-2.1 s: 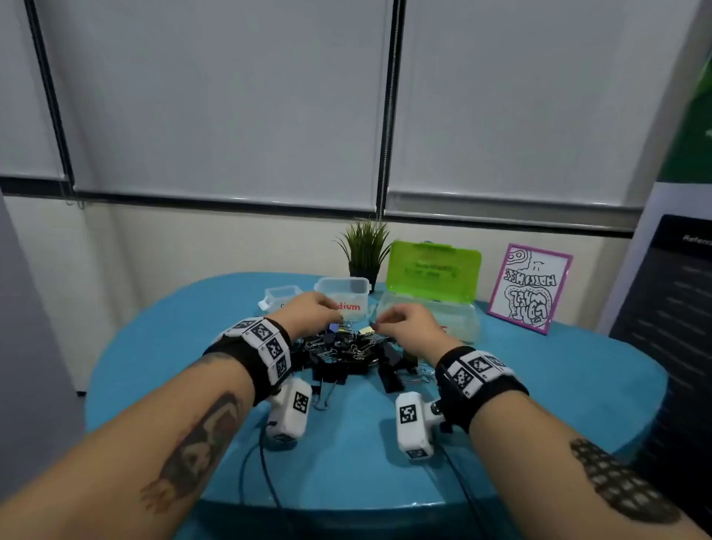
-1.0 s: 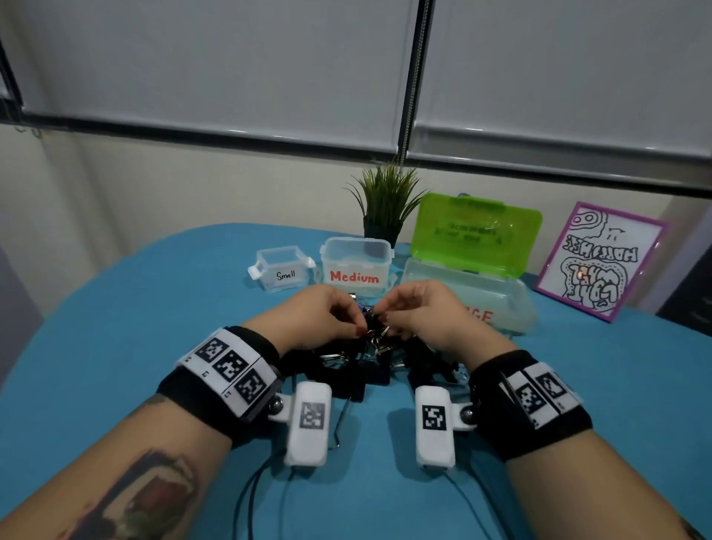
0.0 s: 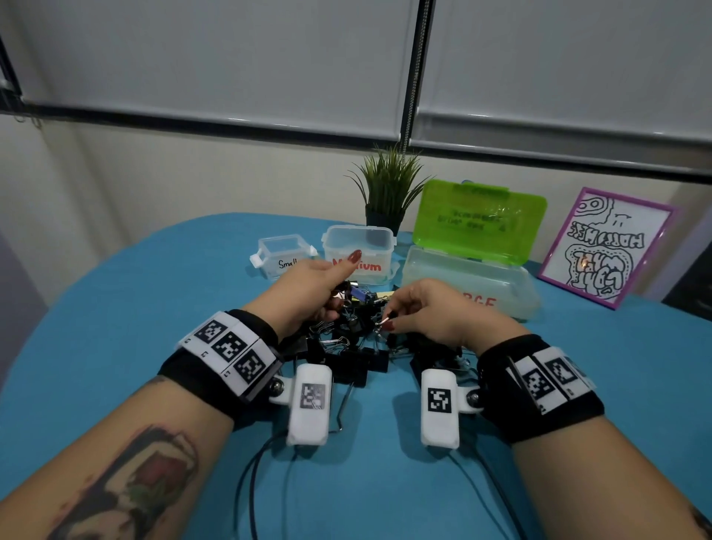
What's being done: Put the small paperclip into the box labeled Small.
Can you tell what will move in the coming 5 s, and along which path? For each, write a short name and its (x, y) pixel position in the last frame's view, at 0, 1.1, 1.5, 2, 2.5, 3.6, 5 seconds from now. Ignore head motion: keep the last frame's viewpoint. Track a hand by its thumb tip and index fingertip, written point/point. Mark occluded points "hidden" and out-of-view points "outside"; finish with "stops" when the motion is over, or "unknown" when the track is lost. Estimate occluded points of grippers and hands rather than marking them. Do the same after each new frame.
bunch of small black binder clips: (337, 298) (343, 292) (319, 283) (327, 292) (334, 302) (241, 306) hidden
black binder clip: hidden hidden (384, 359) (384, 359) (384, 359) hidden (359, 346)
left hand: (360, 253)/(354, 278) (345, 273)/(353, 276) (335, 248)/(333, 269) (339, 304)/(312, 302) (339, 242)/(357, 286) (287, 281)/(278, 274) (327, 349)/(317, 324)
right hand: (384, 327)/(387, 324) (380, 344)/(385, 335) (413, 310)/(410, 309) (389, 342)/(414, 333) (404, 300)/(406, 304) (378, 340)/(374, 336) (358, 352)/(365, 334)

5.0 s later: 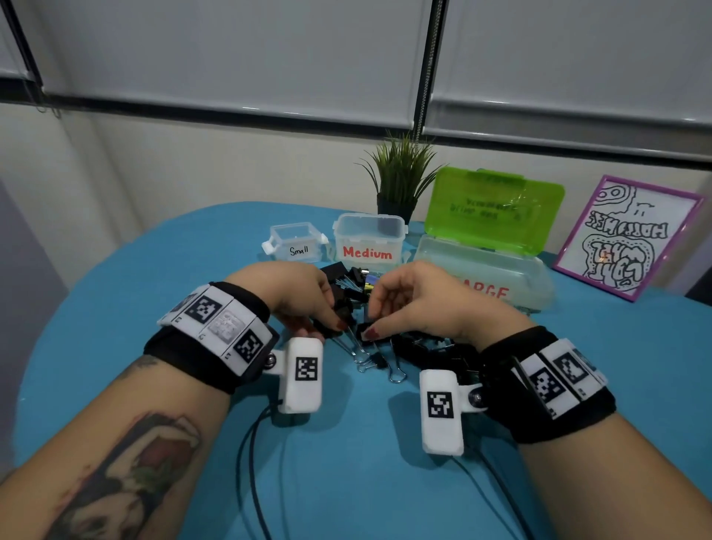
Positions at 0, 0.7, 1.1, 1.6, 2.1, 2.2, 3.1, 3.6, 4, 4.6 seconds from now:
black binder clip: (368, 332) (382, 330) (389, 329) (384, 326) (400, 295) (422, 276) hidden hidden hidden hidden
left hand: (336, 334)/(327, 310) (338, 328)/(331, 306) (366, 314)/(351, 299) (365, 291)/(366, 288) (351, 286)/(366, 290) (363, 293)/(367, 292) (383, 302)/(383, 295) (351, 270)/(367, 270) (242, 264)/(260, 261) (366, 315)/(368, 283)
right hand: (368, 337)/(374, 319) (380, 365)/(375, 350) (372, 310)/(379, 307) (383, 338)/(392, 316) (395, 294)/(410, 283) (413, 279)/(427, 273) (384, 289)/(397, 291) (367, 283)/(367, 263) (369, 307)/(366, 285) (401, 308)/(399, 297)

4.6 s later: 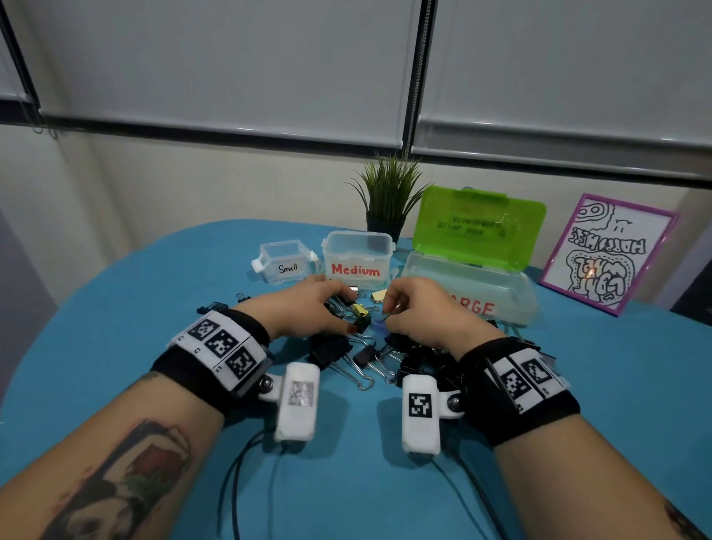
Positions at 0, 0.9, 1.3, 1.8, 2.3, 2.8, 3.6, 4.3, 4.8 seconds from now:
bunch of small binder clips with wire handles: hidden hidden hidden hidden hidden (375, 290) (356, 283) (365, 290) (355, 284)
left hand: (353, 332)/(355, 301) (356, 342)/(360, 311) (356, 342)/(361, 312) (360, 344)/(357, 320) (363, 348)/(361, 321) (373, 296)/(368, 290) (355, 291)/(356, 287) (363, 290)/(369, 283) (355, 296)/(359, 289)
right hand: (388, 325)/(386, 314) (403, 327)/(396, 320) (387, 337)/(387, 325) (387, 336)/(383, 332) (386, 338)/(378, 329) (380, 299)/(385, 284) (392, 324)/(395, 328) (360, 302)/(368, 284) (412, 350)/(430, 340)

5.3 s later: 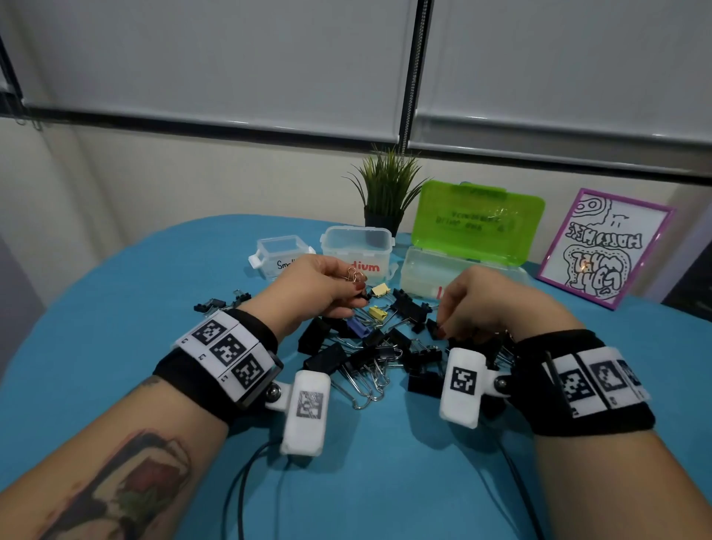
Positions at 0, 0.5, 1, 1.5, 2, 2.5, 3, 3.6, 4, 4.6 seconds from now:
left hand: (359, 288)/(361, 282) (358, 288)/(361, 283) (354, 287)/(356, 281) (216, 265)/(224, 268) (359, 315)/(337, 304) (337, 360)/(317, 329) (342, 320)/(346, 317) (337, 318)/(349, 317) (362, 340)/(346, 321) (379, 300)/(366, 293)
right hand: (445, 336)/(443, 326) (415, 320)/(408, 313) (403, 332)/(420, 322) (406, 332)/(421, 325) (406, 327)/(432, 321) (407, 341)/(415, 326) (447, 279)/(441, 279) (424, 315)/(424, 311) (418, 316)/(427, 318) (399, 281)/(400, 285)

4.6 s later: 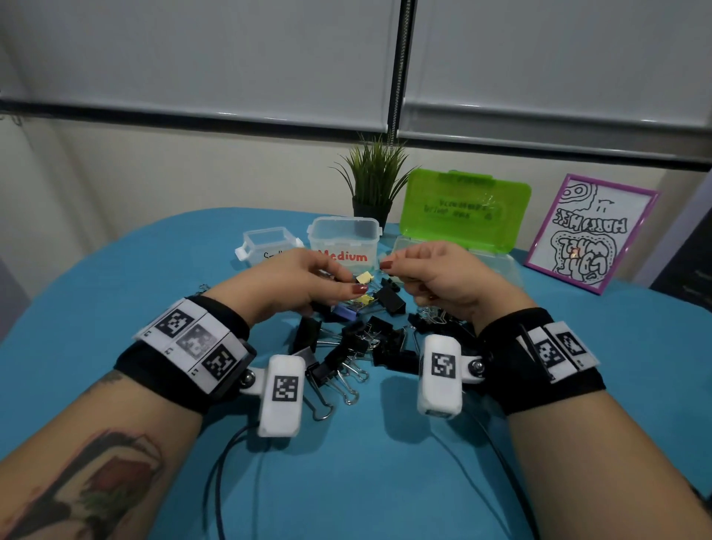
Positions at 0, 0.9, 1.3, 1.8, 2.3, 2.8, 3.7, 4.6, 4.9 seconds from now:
left hand: (363, 289)/(352, 282) (369, 291)/(368, 292) (349, 291)/(370, 293) (351, 289)/(369, 295) (349, 289)/(368, 293) (349, 291)/(369, 294) (372, 290)/(373, 296) (332, 283)/(347, 281) (228, 266)/(239, 269)
right hand: (384, 270)/(386, 274) (444, 256)/(446, 254) (437, 328)/(442, 299) (475, 291)/(467, 292) (476, 288)/(468, 286) (432, 317)/(423, 301) (421, 310)/(419, 304) (410, 283)/(417, 277) (397, 307)/(426, 301)

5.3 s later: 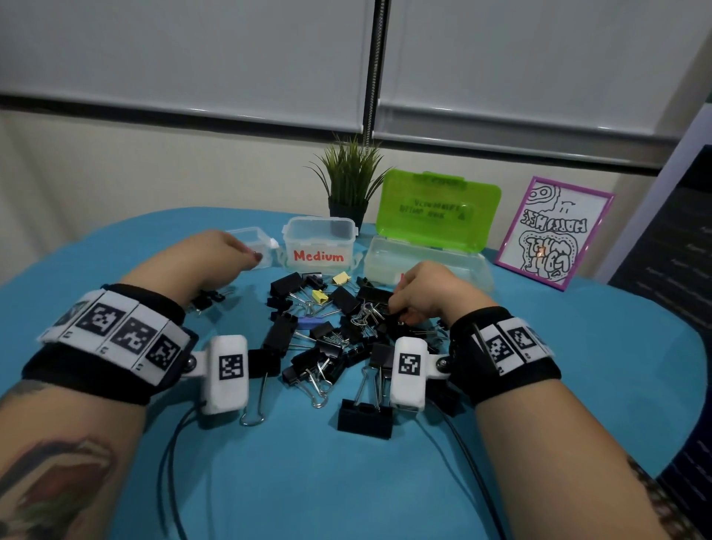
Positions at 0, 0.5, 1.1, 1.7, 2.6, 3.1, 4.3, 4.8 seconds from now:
left hand: (260, 252)/(252, 254) (354, 296)/(362, 289) (235, 256)/(257, 254) (244, 268)/(215, 267) (367, 286)/(377, 300) (357, 308)/(370, 304) (331, 282)/(317, 280) (354, 259)/(359, 303)
right hand: (394, 311)/(400, 304) (356, 289)/(361, 274) (403, 310)/(430, 300) (411, 337)/(428, 322) (369, 301)/(366, 283) (413, 346)/(424, 327) (404, 352)/(408, 341) (368, 300)/(366, 292)

